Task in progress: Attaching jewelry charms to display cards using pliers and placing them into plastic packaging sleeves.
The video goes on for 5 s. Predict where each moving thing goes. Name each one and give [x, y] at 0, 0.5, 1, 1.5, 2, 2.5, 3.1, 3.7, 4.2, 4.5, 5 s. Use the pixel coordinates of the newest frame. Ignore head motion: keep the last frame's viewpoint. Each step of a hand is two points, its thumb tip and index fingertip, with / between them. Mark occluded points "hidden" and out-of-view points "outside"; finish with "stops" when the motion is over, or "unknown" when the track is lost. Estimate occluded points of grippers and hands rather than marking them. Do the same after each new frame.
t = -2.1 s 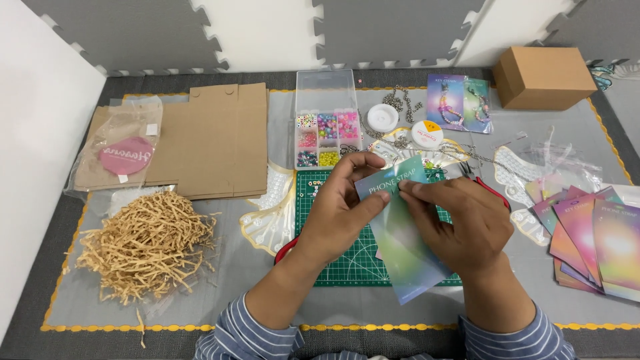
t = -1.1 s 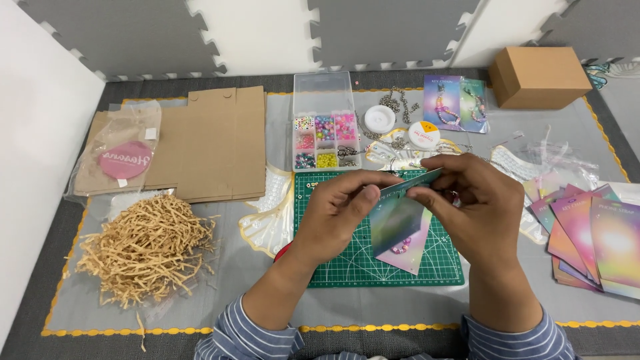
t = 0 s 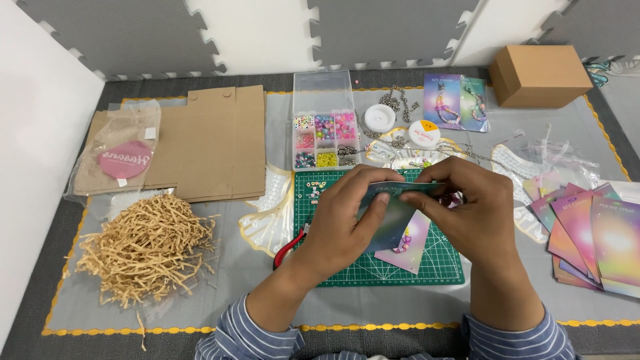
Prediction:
green-blue phone strap display card: [393, 215] [393, 216] [392, 218] [387, 231] [388, 233] [401, 225] [386, 224] [393, 229] [408, 232] stops
pink beaded phone strap: [451, 199] [447, 198] [447, 203] hidden hidden hidden [411, 208] [419, 222] hidden hidden hidden
red and black long-nose pliers: [491, 189] [491, 189] [491, 189] [491, 189] [491, 189] [491, 189] [491, 189] [482, 188] [476, 243] [469, 246] [458, 238]
left hand: [382, 195]/[400, 175] [386, 194]/[407, 177] [387, 198]/[409, 180] [378, 203]/[391, 170] [376, 196]/[381, 161] [379, 211]/[382, 154] [351, 173]/[380, 148] [362, 180]/[383, 160] [378, 216]/[390, 175] [376, 217]/[385, 173] [378, 217]/[384, 174]
right hand: [404, 190]/[419, 178] [402, 197]/[413, 187] [399, 198]/[409, 193] [396, 197]/[406, 192] [388, 192]/[389, 191] [400, 187]/[400, 187] [442, 170]/[447, 155] [467, 208]/[487, 185] [466, 268]/[475, 227] [454, 270]/[463, 230] [448, 267]/[455, 227]

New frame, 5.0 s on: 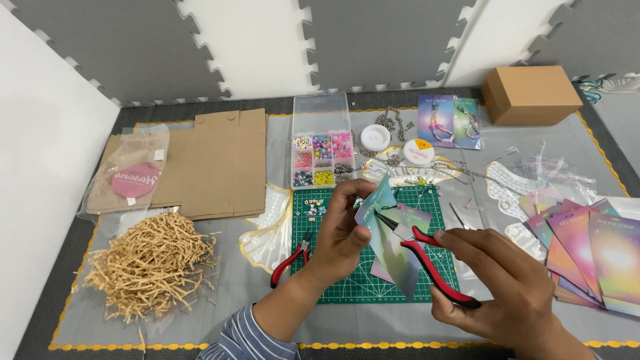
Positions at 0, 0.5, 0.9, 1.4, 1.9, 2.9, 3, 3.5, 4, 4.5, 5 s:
green-blue phone strap display card: [392, 240] [386, 255] [402, 259] [391, 255] [379, 231] [380, 247] [381, 247] [392, 257] [401, 272] [398, 274] [399, 280]
pink beaded phone strap: hidden hidden hidden [407, 223] [398, 203] [397, 215] [396, 213] [412, 212] [405, 214] [399, 216] [393, 218]
red and black long-nose pliers: [425, 247] [439, 230] [447, 228] [448, 225] [504, 198] [491, 213] stops
left hand: [363, 230]/[372, 189] [355, 210]/[379, 190] [374, 221]/[386, 202] [383, 218]/[383, 207] [362, 186]/[359, 184] [367, 197]/[370, 192] [367, 194]/[371, 190] [374, 203]/[375, 198] [370, 216]/[367, 213] [370, 226]/[369, 221] [375, 229]/[375, 225]
right hand: [433, 279]/[438, 239] [462, 250]/[438, 216] [465, 246]/[445, 214] [461, 243]/[444, 212] [508, 228]/[507, 195] [384, 213]/[387, 203] [383, 208]/[385, 206] [393, 199]/[389, 201] [384, 214]/[375, 220] [374, 218]/[370, 220] [376, 221]/[372, 220]

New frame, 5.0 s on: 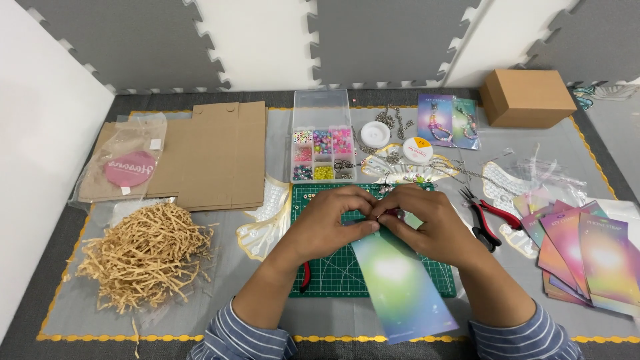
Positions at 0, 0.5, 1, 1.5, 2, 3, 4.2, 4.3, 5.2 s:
green-blue phone strap display card: [399, 276] [395, 281] [391, 278] [381, 263] [394, 254] [411, 224] [399, 232] [398, 238] [395, 248]
pink beaded phone strap: [394, 214] [402, 220] [411, 217] [410, 218] [405, 222] [392, 231] hidden hidden hidden
left hand: [376, 225]/[376, 221] [377, 227]/[375, 222] [380, 222]/[380, 219] [381, 221]/[383, 219] [373, 223]/[382, 216] [384, 238]/[383, 234] [376, 234]/[380, 231] [374, 231]/[378, 226] [363, 210]/[363, 213]
right hand: [377, 217]/[373, 216] [379, 229]/[381, 224] [382, 228]/[388, 221] [388, 225]/[389, 219] [386, 223]/[392, 231] [390, 238]/[400, 238] [391, 251]/[393, 244] [388, 248]/[388, 243] [386, 229]/[394, 240]

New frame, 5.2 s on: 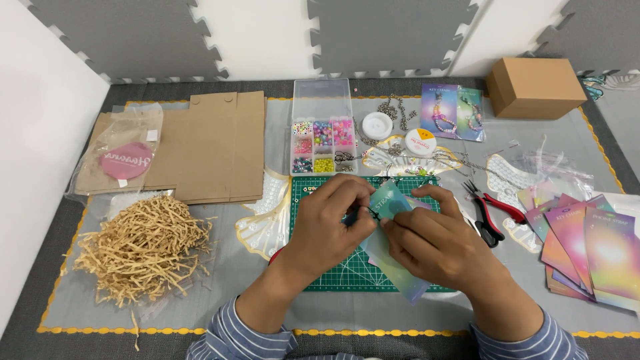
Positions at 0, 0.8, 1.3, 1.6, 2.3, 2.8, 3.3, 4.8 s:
green-blue phone strap display card: [397, 245] [381, 225] [369, 223] [367, 220] [361, 203] [361, 226] [366, 224] [386, 289]
pink beaded phone strap: hidden [380, 233] [369, 230] [366, 227] [358, 214] [364, 233] [372, 231] [397, 298]
left hand: [364, 205]/[364, 209] [357, 188]/[354, 163] [359, 183]/[360, 167] [361, 178]/[358, 161] [365, 185]/[361, 165] [374, 198]/[375, 174] [372, 201]/[380, 174] [410, 246]/[419, 235]
right hand: [388, 225]/[396, 236] [401, 201]/[396, 200] [387, 199]/[383, 197] [384, 198]/[380, 195] [390, 183]/[395, 160] [382, 188]/[381, 189] [383, 187]/[383, 188] [428, 231]/[428, 236]

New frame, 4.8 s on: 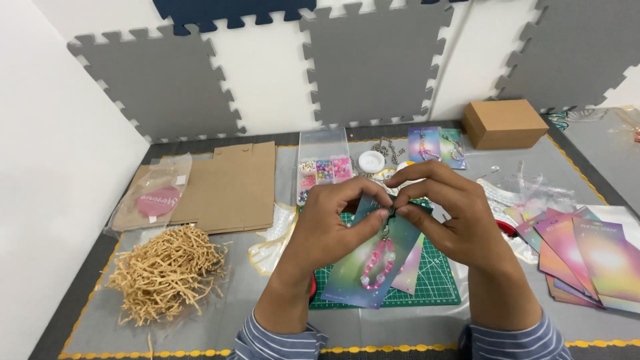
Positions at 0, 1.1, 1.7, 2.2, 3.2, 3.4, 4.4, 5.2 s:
green-blue phone strap display card: [368, 256] [371, 254] [376, 224] [360, 232] [349, 273] [351, 276] [340, 269] [340, 269]
pink beaded phone strap: [378, 262] [380, 256] [390, 220] [370, 232] [354, 274] [356, 275] [354, 270] hidden
purple key charm display card: [409, 263] [409, 263] [409, 263] [409, 263] [400, 258] [400, 258] [414, 266] [372, 274]
purple beaded key charm: [394, 263] [394, 263] [394, 263] [394, 263] [397, 260] [398, 260] [412, 267] [418, 267]
left hand: [383, 216]/[388, 206] [392, 214]/[389, 206] [369, 183]/[376, 175] [345, 206]/[334, 181] [346, 276]/[337, 230] [344, 280]/[343, 238] [349, 269]/[349, 240] [359, 256]/[355, 239]
right hand: [397, 206]/[397, 209] [406, 197]/[403, 201] [400, 184]/[392, 176] [389, 226]/[381, 213] [424, 236]/[422, 226] [408, 240]/[409, 231] [403, 237]/[404, 240] [417, 240]/[409, 239]

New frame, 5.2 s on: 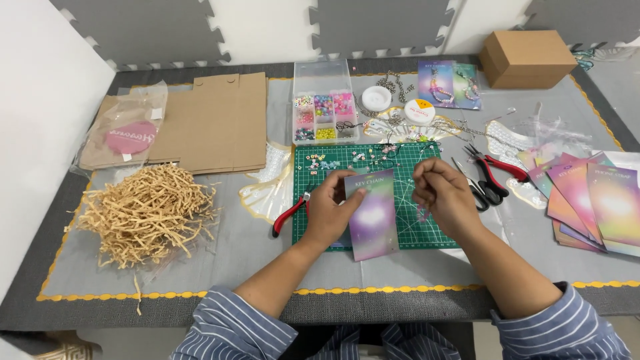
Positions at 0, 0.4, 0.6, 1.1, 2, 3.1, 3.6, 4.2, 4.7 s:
purple key charm display card: [372, 214] [373, 214] [370, 213] [383, 213] [377, 204] [380, 206] [379, 202] [380, 201] [374, 212]
purple beaded key charm: [422, 206] [382, 201] [381, 202] [384, 202] [385, 216] [383, 217] [383, 218] [377, 215] [384, 217]
left hand: [363, 193]/[358, 176] [360, 191]/[356, 180] [357, 189]/[357, 179] [368, 197]/[366, 180] [364, 196]/[360, 183] [366, 194]/[365, 187] [368, 195]/[363, 186] stops
right hand: [425, 178]/[417, 176] [384, 199]/[384, 185] [380, 205]/[379, 198] [382, 203]/[388, 191] [374, 200]/[377, 189] [375, 199]/[377, 197] [371, 199]/[375, 197] [374, 197]/[374, 191] [375, 199]/[377, 192]

